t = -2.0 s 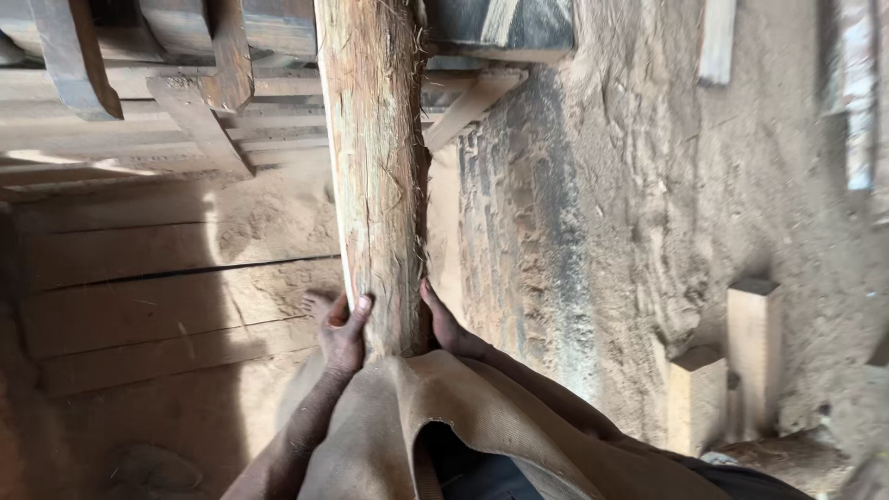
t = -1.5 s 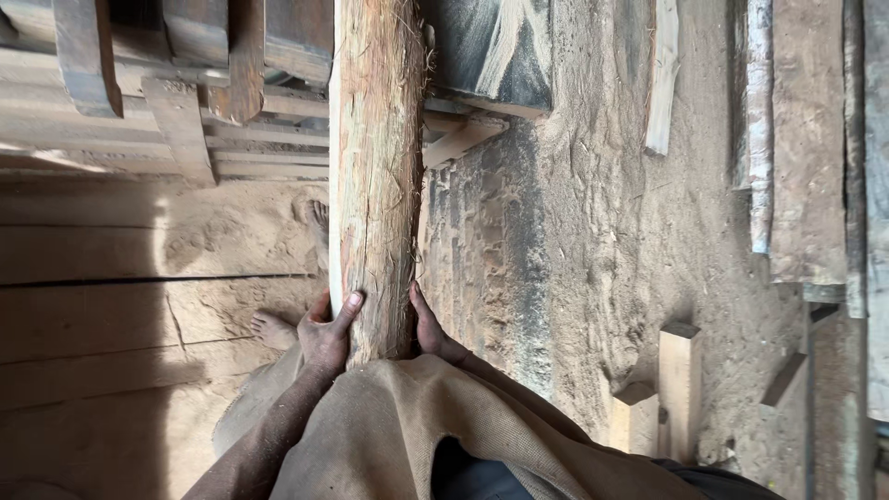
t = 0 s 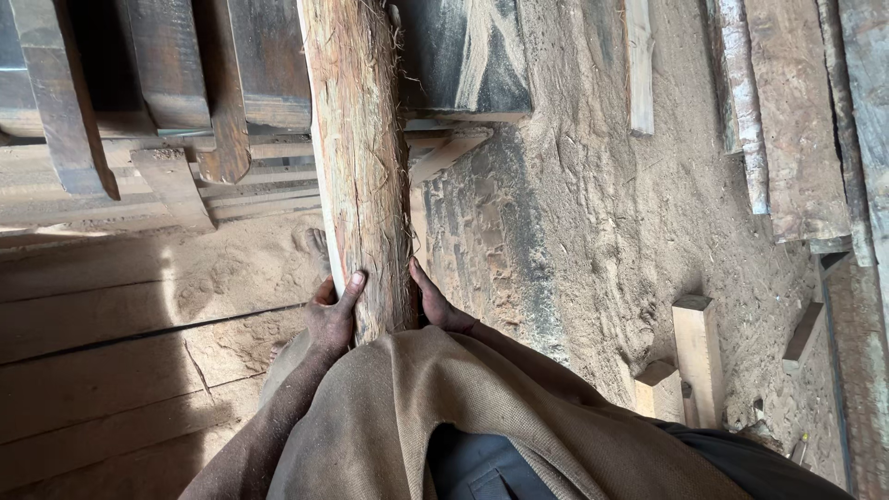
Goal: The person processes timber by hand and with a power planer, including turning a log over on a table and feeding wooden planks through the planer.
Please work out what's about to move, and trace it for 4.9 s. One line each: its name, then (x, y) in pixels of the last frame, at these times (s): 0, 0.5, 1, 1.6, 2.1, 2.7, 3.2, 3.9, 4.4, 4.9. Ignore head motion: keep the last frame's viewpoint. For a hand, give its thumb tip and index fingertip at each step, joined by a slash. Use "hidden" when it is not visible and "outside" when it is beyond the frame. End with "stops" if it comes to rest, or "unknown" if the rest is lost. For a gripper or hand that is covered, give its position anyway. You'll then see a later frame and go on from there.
bark-edged timber log: (361, 167) (351, 145) (356, 120) (349, 109) (360, 101) (364, 71) (354, 50) outside outside outside
left hand: (360, 278)/(347, 278) (352, 249)/(343, 251) (350, 224)/(333, 226) (345, 221)/(322, 209) (369, 240)/(322, 163) (357, 242)/(325, 159) (360, 188)/(323, 128) (321, 50)/(293, 5) outside outside
right hand: (412, 298)/(410, 258) (407, 237)/(390, 226) (408, 211)/(380, 205) (396, 191)/(370, 186) (403, 165)/(391, 171) (400, 137)/(408, 145) (391, 93)/(397, 103) (369, 7)/(373, 18) (373, 13)/(373, 7) outside

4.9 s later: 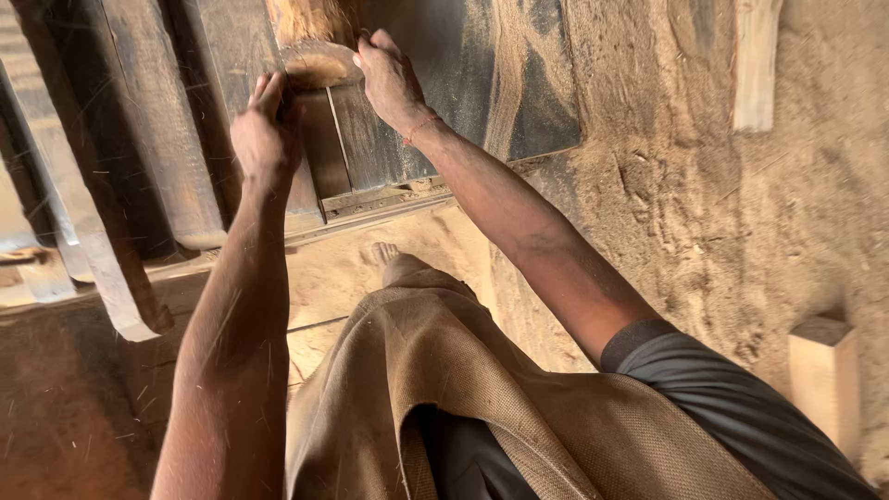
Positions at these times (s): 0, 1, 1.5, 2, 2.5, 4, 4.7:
bark-edged timber log: (317, 35) hidden hidden (419, 128) (444, 239) (366, 331) (359, 323)
left hand: (295, 97)/(284, 76) (299, 152)/(266, 107) (328, 230)/(287, 189) (384, 389)/(351, 363) (426, 389)/(407, 368) (386, 427)/(368, 386) (375, 404)/(355, 368)
right hand: (358, 56)/(362, 54) (435, 81)/(436, 95) (471, 186)/(487, 165) (464, 198)/(482, 170) (448, 298)/(428, 269) (403, 419)/(398, 391) (394, 414)/(384, 392)

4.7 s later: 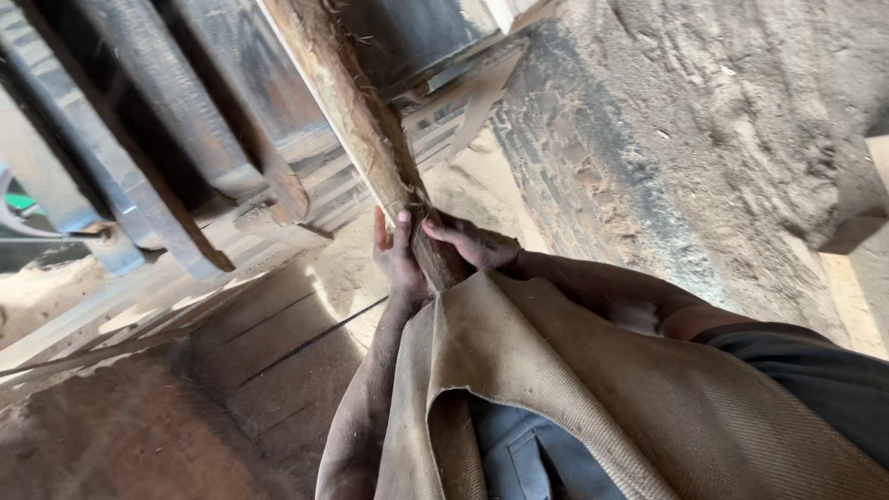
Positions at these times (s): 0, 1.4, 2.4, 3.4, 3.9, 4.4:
bark-edged timber log: (361, 132) (398, 40) outside outside outside (359, 3)
left hand: (403, 219)/(380, 207) (443, 151)/(398, 114) (453, 152)/(420, 99) (381, 94)/(367, 77) (360, 83)/(355, 68) (338, 61)/(339, 79)
right hand: (426, 226)/(414, 218) (451, 128)/(436, 132) (438, 86)/(426, 85) (409, 90)/(417, 93) (396, 76)/(405, 85) (441, 128)/(447, 125)

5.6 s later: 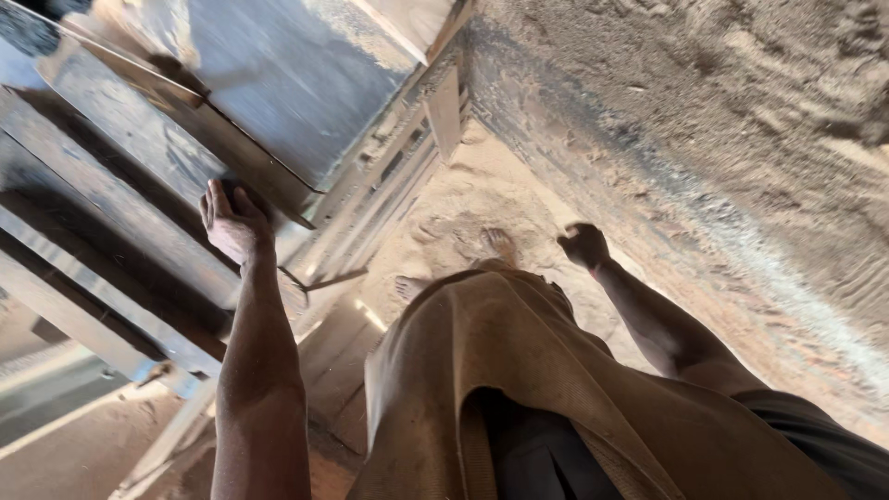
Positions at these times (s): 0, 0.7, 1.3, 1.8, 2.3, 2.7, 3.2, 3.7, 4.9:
bark-edged timber log: (139, 28) (268, 63) (352, 86) (373, 129) (370, 142) stops
narrow metal guide bar: (270, 258) (270, 258) (270, 258) (270, 258) (270, 258) (270, 258) (270, 258) (270, 258) (221, 221)
left hand: (236, 188)/(214, 180) (445, 262)/(424, 260) (479, 300)/(476, 303) (432, 216)/(449, 198) (369, 200)/(389, 210) (462, 318)/(468, 321) (473, 316)/(474, 322) (437, 316)/(436, 320) (274, 283)/(306, 262)
right hand: (553, 237)/(564, 229) (434, 104)/(427, 72) (412, 127)/(400, 86) (453, 227)/(442, 175) (461, 144)/(449, 127) (503, 214)/(502, 202) (477, 219)/(473, 201) (398, 236)/(399, 234) (271, 221)/(292, 219)

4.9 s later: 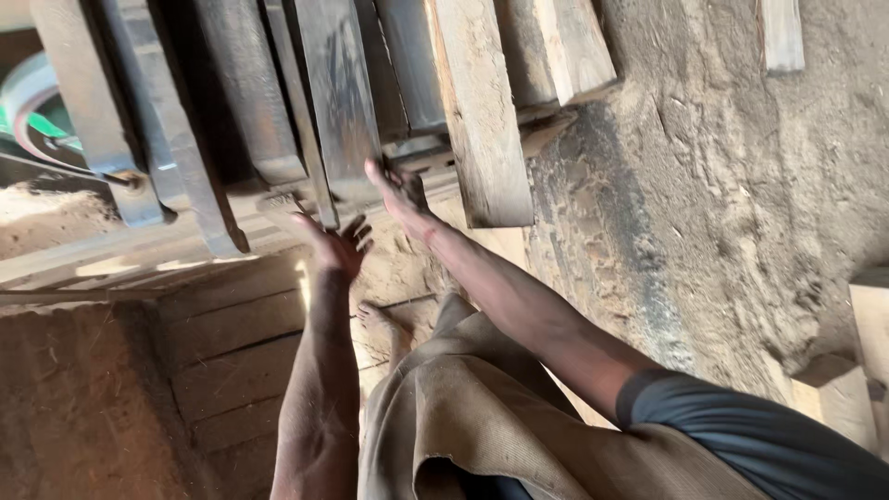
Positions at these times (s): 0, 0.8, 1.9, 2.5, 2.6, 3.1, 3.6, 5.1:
bark-edged timber log: (479, 108) (479, 108) (435, 55) (416, 150) stops
narrow metal guide bar: (303, 118) (312, 219) stops
left hand: (302, 215)/(331, 215) (367, 337)/(374, 347) (492, 156)/(489, 159) (665, 342)/(674, 304) (795, 408)/(805, 357) outside (656, 324)/(644, 298) (476, 275)/(465, 274)
right hand: (364, 163)/(368, 173) (498, 302)/(503, 305) (564, 241)/(561, 243) (565, 261)/(560, 254) (556, 269)/(553, 260) (558, 278)/(553, 267) (564, 195)/(562, 194) (498, 30)/(511, 19)

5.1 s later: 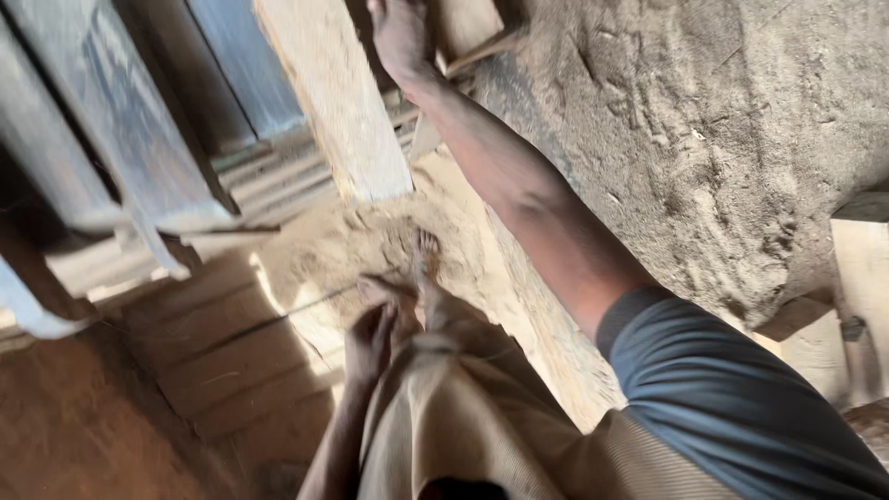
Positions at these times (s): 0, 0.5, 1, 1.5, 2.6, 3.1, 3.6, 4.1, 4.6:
red marking string: hidden (442, 99) (430, 255) (408, 222) (381, 169) (367, 152) (367, 141) (370, 152) (356, 121)
left hand: (390, 311)/(385, 304) (388, 281)/(396, 282) (408, 226)/(422, 223) (417, 241)/(426, 241) (413, 233)/(419, 245) (407, 231)/(412, 236) (406, 223)/(413, 227) (399, 219)/(406, 228) (396, 211)/(403, 218)
right hand: (377, 10)/outside (431, 128)/(437, 129) (446, 288)/(450, 284) (447, 305)/(453, 295) (510, 77)/(457, 62) (365, 203)/(373, 135) (366, 159)/(376, 122) (335, 82)/(345, 60) (342, 94)/(357, 95)

